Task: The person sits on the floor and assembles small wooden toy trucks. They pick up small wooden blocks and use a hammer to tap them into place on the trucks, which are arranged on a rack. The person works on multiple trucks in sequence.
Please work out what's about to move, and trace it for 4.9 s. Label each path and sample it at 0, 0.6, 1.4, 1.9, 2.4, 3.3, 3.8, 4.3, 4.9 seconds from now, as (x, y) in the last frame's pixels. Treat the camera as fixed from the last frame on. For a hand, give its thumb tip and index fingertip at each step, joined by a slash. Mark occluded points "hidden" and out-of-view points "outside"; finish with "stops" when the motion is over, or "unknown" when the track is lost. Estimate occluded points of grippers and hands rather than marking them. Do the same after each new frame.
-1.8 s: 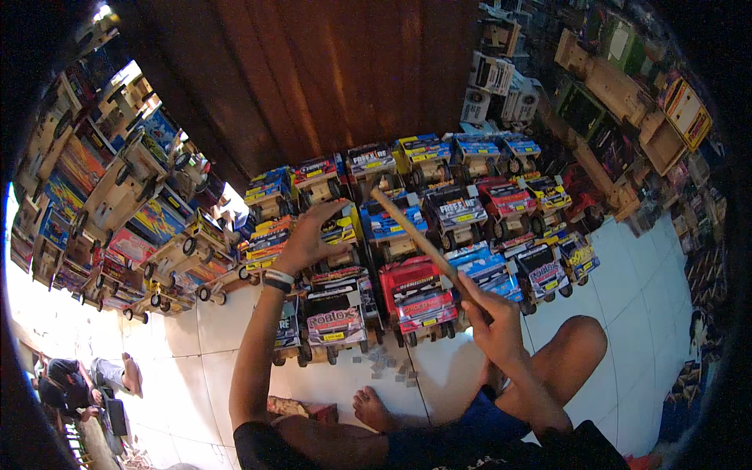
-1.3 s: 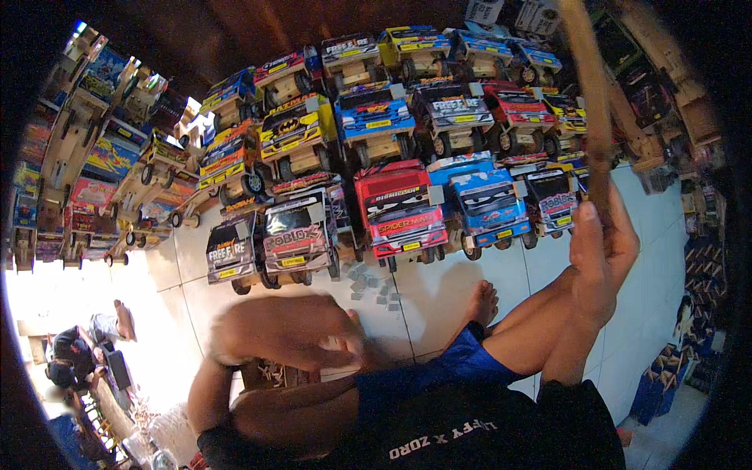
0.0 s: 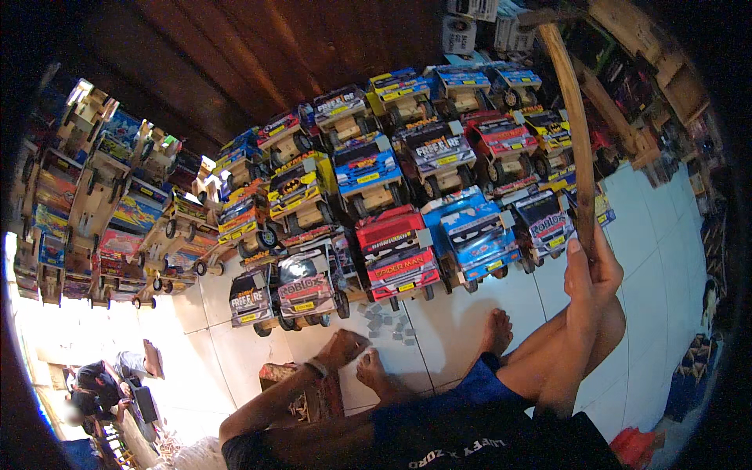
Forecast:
wooden-handled hammer: (579, 135) (477, 130) (305, 230) (294, 233) (291, 231) (286, 220) (287, 217) (294, 218) (307, 216)
small gray block with nail: hidden (224, 223) (248, 185) (250, 192) (261, 192) hidden hidden hidden (259, 191)
left hand: (363, 347)/(365, 343) (232, 221)/(234, 215) (252, 190)/(252, 194) (253, 190)/(256, 187) (249, 194)/(258, 188) (253, 188)/(259, 185) stops
right hand: (572, 240)/(581, 214) (501, 239)/(502, 208) (373, 285)/(360, 245) (361, 278)/(339, 242) (360, 273)/(334, 242) (362, 269)/(332, 236) (361, 264)/(331, 234) (367, 267)/(335, 233) (379, 280)/(356, 244)

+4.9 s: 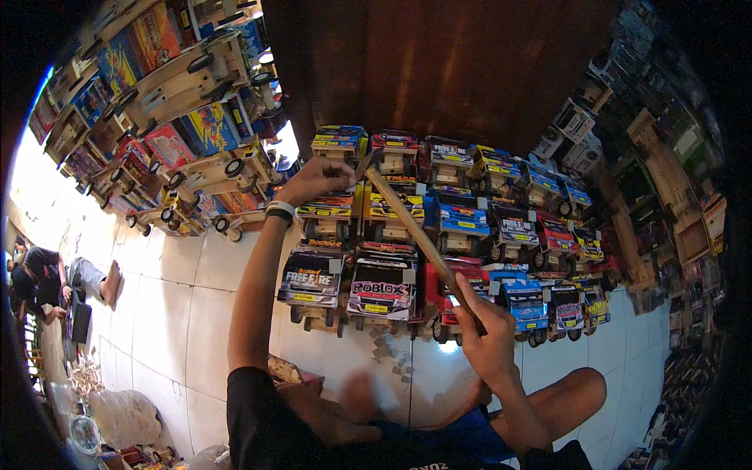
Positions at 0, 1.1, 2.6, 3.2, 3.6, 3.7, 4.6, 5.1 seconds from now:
wooden-handled hammer: (414, 230) (383, 398) (425, 403) (425, 403) (425, 403) (425, 403) hidden hidden
white-handled pincer pliers: hidden hidden (178, 418) (587, 254) (573, 292) (549, 300) (516, 306) (513, 316)
small gray block with nail: (351, 184) (212, 363) hidden hidden (481, 251) (490, 265) hidden hidden
left hand: (354, 182)/(353, 181) (214, 359)/(216, 349) (120, 449)/outside (423, 203)/(441, 247) (472, 247)/(471, 249) (486, 261)/(483, 258) (535, 308)/(535, 293) (540, 320)/(537, 306)
right hand: (455, 307)/(459, 271) (411, 416)/(408, 400) (370, 402)/(354, 389) (550, 249)/(573, 198) (542, 286)/(525, 281) (526, 293)/(519, 279) (501, 313)/(520, 258) (495, 314)/(522, 262)

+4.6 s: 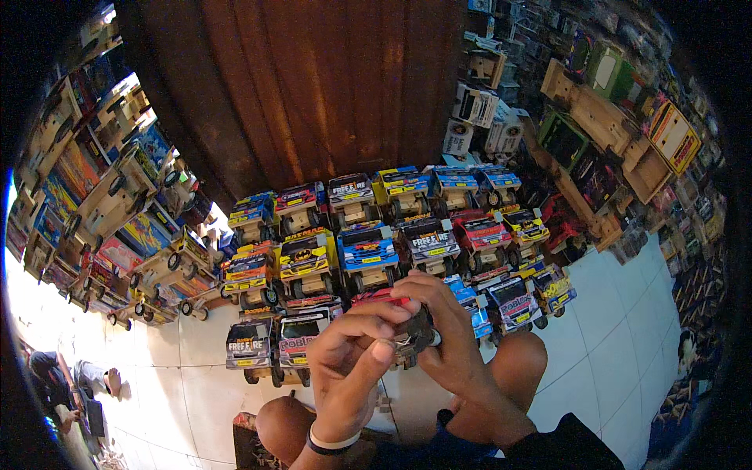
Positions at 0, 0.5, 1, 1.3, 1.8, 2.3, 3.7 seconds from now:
white-handled pincer pliers: (415, 334) (416, 343) (406, 344) (407, 349) (408, 358) (403, 359) (399, 367)
left hand: (383, 349)/(388, 331) (387, 362)/(389, 345) (377, 362)/(367, 347) (383, 366)/(372, 352) (388, 375)/(364, 362) (376, 369)/(356, 368) (383, 382)/(349, 375)
right hand: (408, 342)/(398, 289) (403, 344)/(402, 292) (382, 343)/(395, 300) (378, 340)/(392, 289) (383, 335)/(395, 279) (369, 350)/(380, 316) (377, 371)/(383, 338)

